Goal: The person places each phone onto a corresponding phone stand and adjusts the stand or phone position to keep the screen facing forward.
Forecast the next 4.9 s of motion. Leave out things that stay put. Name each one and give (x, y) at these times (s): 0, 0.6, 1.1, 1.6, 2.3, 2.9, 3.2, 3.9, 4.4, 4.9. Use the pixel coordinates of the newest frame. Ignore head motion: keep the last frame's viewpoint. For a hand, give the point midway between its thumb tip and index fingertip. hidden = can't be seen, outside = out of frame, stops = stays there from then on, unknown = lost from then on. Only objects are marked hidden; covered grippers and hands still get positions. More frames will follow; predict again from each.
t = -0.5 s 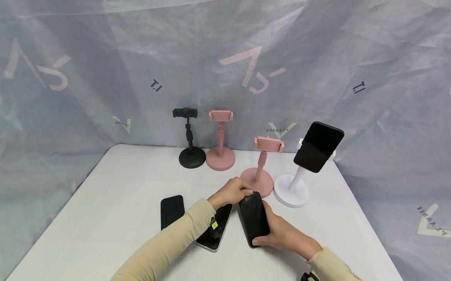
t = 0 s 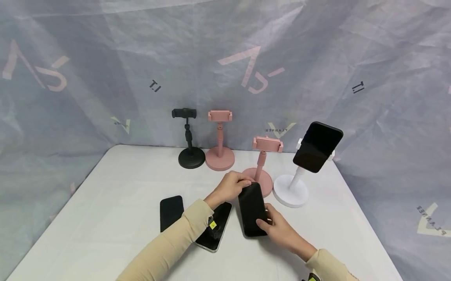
black phone: (252, 210) (254, 196) (261, 175) (269, 160) (272, 147) stops
left hand: (253, 182) (257, 170) (257, 173) (260, 175) (257, 158) (266, 140) stops
right hand: (257, 215) (258, 204) (263, 184) (269, 168) (272, 158) (272, 156) (271, 156) (272, 159) (284, 150) (279, 148)

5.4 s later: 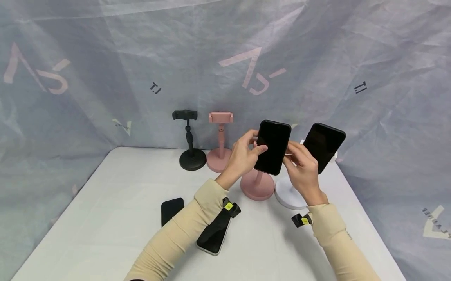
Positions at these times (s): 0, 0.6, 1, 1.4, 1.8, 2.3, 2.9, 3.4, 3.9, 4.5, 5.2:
left hand: (268, 141) (266, 140) (266, 141) (265, 140) (264, 145) (261, 167) (245, 182) (226, 155) (222, 131) (223, 128) (224, 133)
right hand: (283, 148) (286, 154) (286, 153) (287, 151) (287, 152) (277, 164) (249, 185) (233, 173) (224, 166) (226, 170) (225, 173)

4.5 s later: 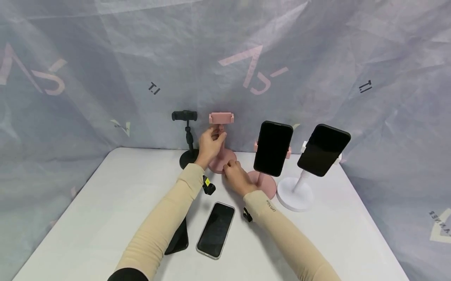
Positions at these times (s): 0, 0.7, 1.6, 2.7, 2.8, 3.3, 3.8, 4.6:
phone with white case: (216, 230) (216, 230) (216, 230) (216, 230) (216, 230) (215, 230) (216, 230) (214, 195)
pink phone stand: (222, 144) (222, 149) (221, 160) (224, 176) (224, 176) (221, 181) stops
left hand: (223, 129) (224, 134) (223, 144) (225, 158) (224, 161) (216, 217) (214, 219) (215, 195)
right hand: (226, 171) (226, 174) (225, 186) (228, 201) (228, 202) (229, 209) (231, 211) (220, 207)

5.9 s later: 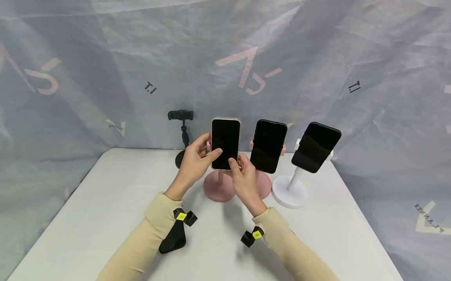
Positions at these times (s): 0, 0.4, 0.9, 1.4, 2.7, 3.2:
right hand: (230, 157) (230, 158) (233, 147) (233, 149) (237, 148) (238, 149)

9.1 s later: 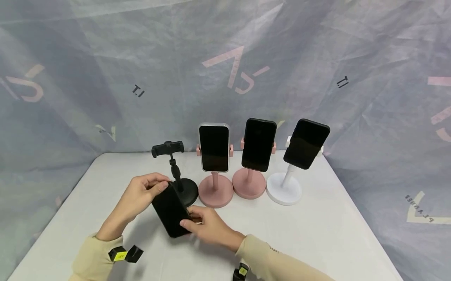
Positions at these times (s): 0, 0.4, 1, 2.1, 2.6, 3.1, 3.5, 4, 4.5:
black phone: (171, 209) (173, 188) (176, 150) (168, 147) (162, 149) (157, 155) (162, 155) (164, 153) (166, 152)
black phone stand: (176, 173) (176, 173) (176, 173) (176, 173) (176, 173) (175, 189) stops
left hand: (169, 183) (167, 162) (158, 144) (163, 146) (159, 147) (154, 149) (158, 149) stops
right hand: (180, 221) (184, 204) (179, 167) (174, 163) (180, 151) (170, 154) (176, 156) (180, 158) (180, 155)

